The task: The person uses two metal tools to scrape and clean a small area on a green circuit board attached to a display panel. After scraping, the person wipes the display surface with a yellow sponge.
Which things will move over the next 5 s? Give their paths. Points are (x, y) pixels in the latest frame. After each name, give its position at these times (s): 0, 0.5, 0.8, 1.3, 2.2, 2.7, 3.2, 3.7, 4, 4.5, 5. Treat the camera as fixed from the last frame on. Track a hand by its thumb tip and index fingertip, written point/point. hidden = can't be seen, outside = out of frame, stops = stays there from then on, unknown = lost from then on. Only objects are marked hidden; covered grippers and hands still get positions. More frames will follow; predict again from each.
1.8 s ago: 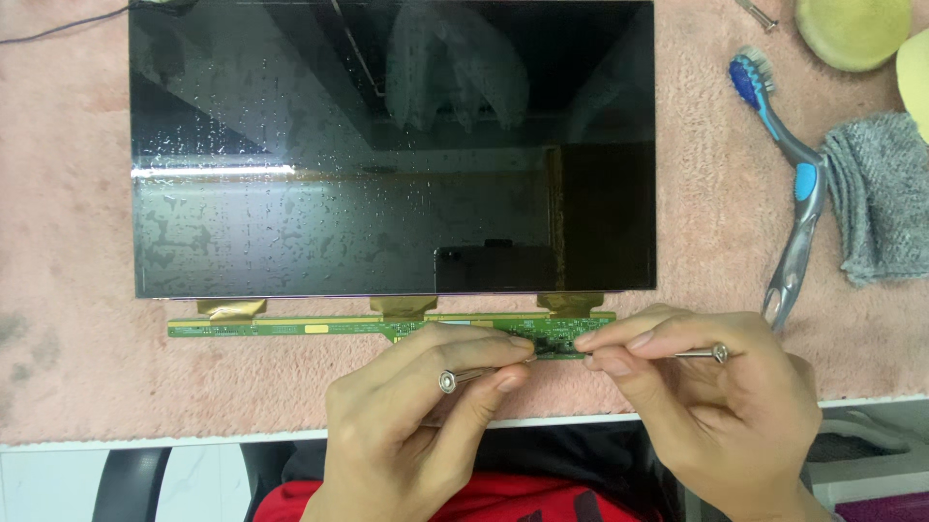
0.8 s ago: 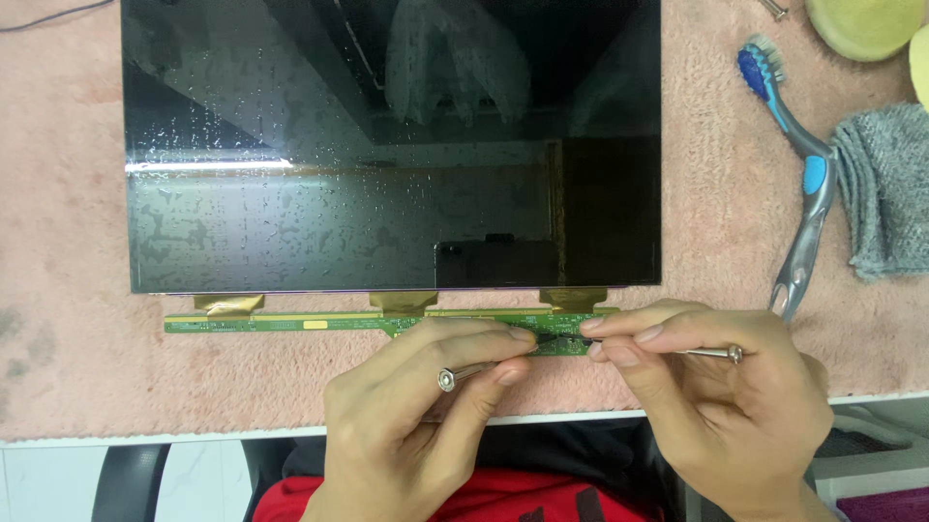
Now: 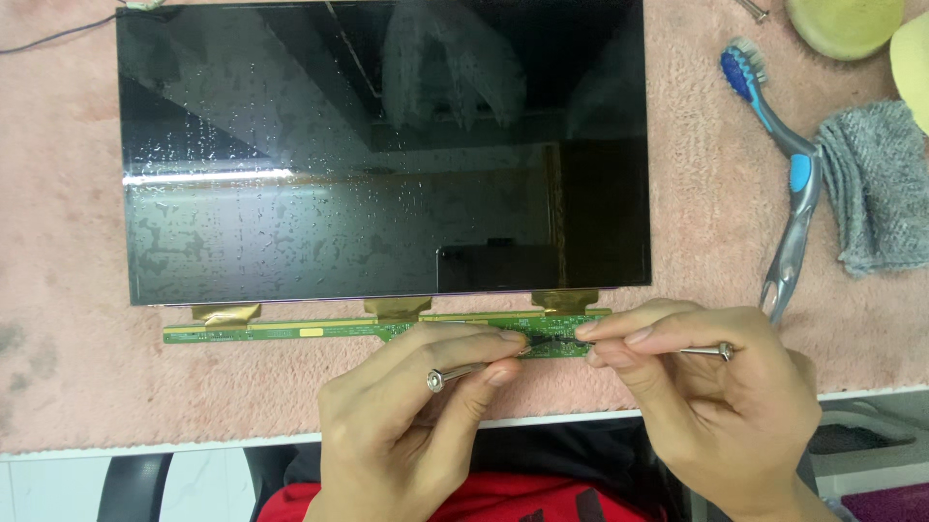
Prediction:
silver precision screwdriver: (647, 347) (640, 354) (656, 345) (649, 351) (643, 356) (673, 342) (654, 351) stops
right hand: (610, 345)/(643, 344) (595, 347)/(635, 351) (617, 345)/(651, 344) (608, 343)/(642, 343) (600, 344)/(636, 349) (627, 337)/(666, 341) (608, 344)/(643, 344) (600, 339)/(641, 343) (602, 339)/(641, 345) (601, 341)/(644, 344) (618, 334)/(632, 345)

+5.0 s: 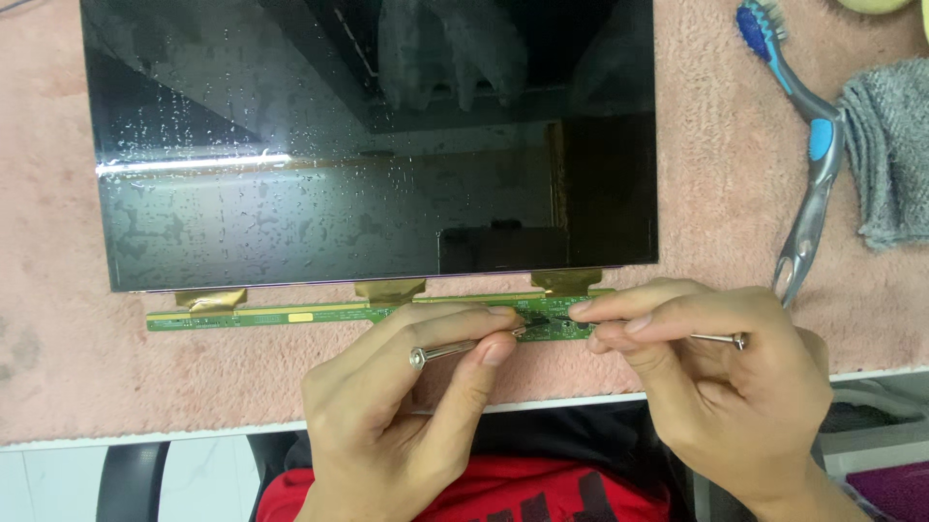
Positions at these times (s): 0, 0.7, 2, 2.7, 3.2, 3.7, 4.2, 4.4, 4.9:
silver precision screwdriver: (475, 342) (480, 346) (474, 341) (476, 333) (466, 326) stops
silver precision screwdriver: (659, 332) (666, 326) (665, 327) (660, 324) (667, 314) (658, 315) (654, 322) (671, 317) (659, 320)
left hand: (501, 338)/(504, 329) (510, 341)/(513, 327) (502, 336)/(506, 322) (503, 330)/(504, 317) (491, 326)/(502, 309) stops
right hand: (621, 315)/(636, 326) (615, 318)/(656, 318) (618, 315)/(652, 320) (606, 315)/(642, 313) (617, 313)/(650, 309) (612, 316)/(648, 314) (612, 312)/(640, 319) (621, 308)/(653, 315) (616, 316)/(648, 320)

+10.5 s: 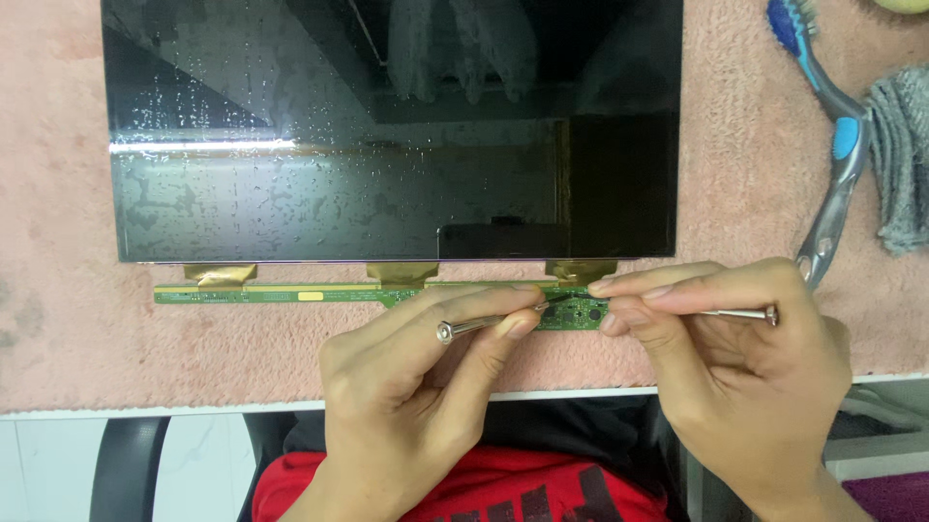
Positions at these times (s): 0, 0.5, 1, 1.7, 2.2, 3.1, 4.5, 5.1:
silver precision screwdriver: (498, 318) (496, 316) (498, 317) (499, 319) (501, 320) (505, 319) (519, 308) (501, 313)
silver precision screwdriver: (679, 307) (688, 307) (687, 308) (694, 309) (692, 311) (687, 310) (668, 292) (665, 292)
left hand: (525, 317)/(530, 306) (523, 313)/(530, 299) (523, 315)/(530, 301) (529, 316)/(533, 305) (529, 318)/(534, 307) (533, 318)/(536, 302) (536, 324)/(551, 294) (522, 324)/(541, 288)
right hand: (624, 299)/(664, 307) (631, 301)/(671, 301) (632, 300)/(671, 303) (635, 298)/(677, 302) (631, 303)/(675, 305) (636, 304)/(672, 309) (609, 313)/(642, 301) (608, 306)/(652, 300)

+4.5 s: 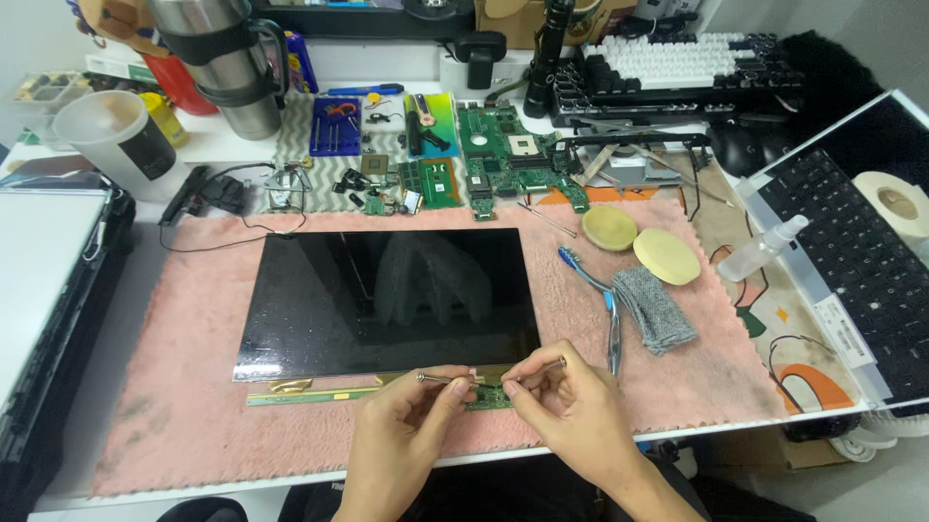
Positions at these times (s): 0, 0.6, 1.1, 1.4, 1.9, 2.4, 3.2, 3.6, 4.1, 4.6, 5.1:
silver precision screwdriver: (457, 381) (447, 378) (437, 367) (434, 367) (433, 367) (428, 361) (411, 348) stops
silver precision screwdriver: (533, 373) (531, 373) (534, 371) (535, 371) (533, 372) (539, 376) (548, 387) stops
left hand: (465, 385)/(473, 376) (456, 379)/(466, 368) (438, 367)/(449, 357) (438, 365)/(449, 356) (437, 368)/(446, 357) (432, 361)/(440, 349) (419, 346)/(422, 340) (419, 349)/(422, 343) stops

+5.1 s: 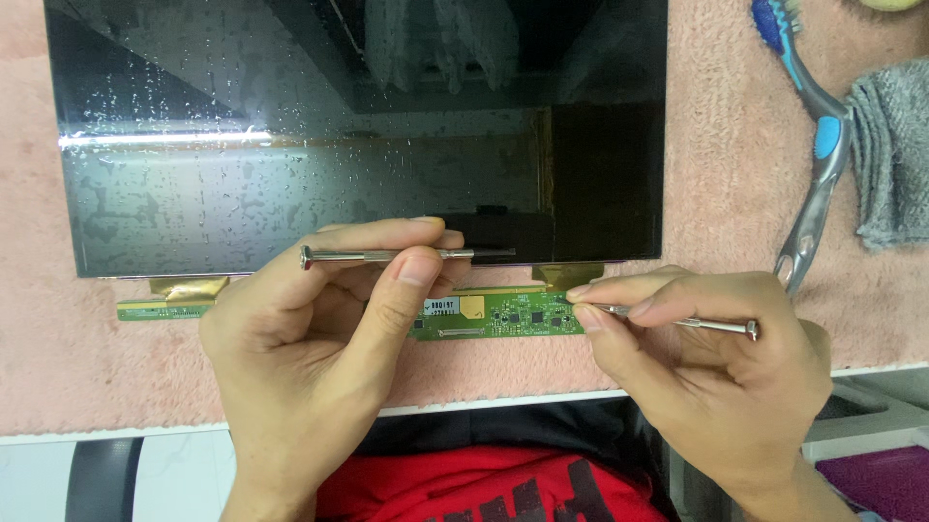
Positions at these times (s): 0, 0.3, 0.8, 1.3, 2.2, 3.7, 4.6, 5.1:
silver precision screwdriver: (406, 255) (406, 255) (406, 255) (417, 260) (490, 317) (499, 316) stops
silver precision screwdriver: (662, 318) (662, 318) (661, 319) (658, 319) (678, 314) (675, 315) (679, 311) (695, 307)
left hand: (428, 258)/(431, 235) (425, 259)/(431, 238) (427, 255)/(431, 238) (439, 259)/(445, 238) (520, 337)/(518, 306) (526, 330)/(522, 303) stops
right hand: (591, 305)/(644, 309) (590, 303)/(644, 307) (590, 303)/(647, 309) (585, 301)/(634, 306) (606, 306)/(652, 305) (603, 306)/(643, 311) (608, 305)/(654, 312) (617, 298)/(667, 302)

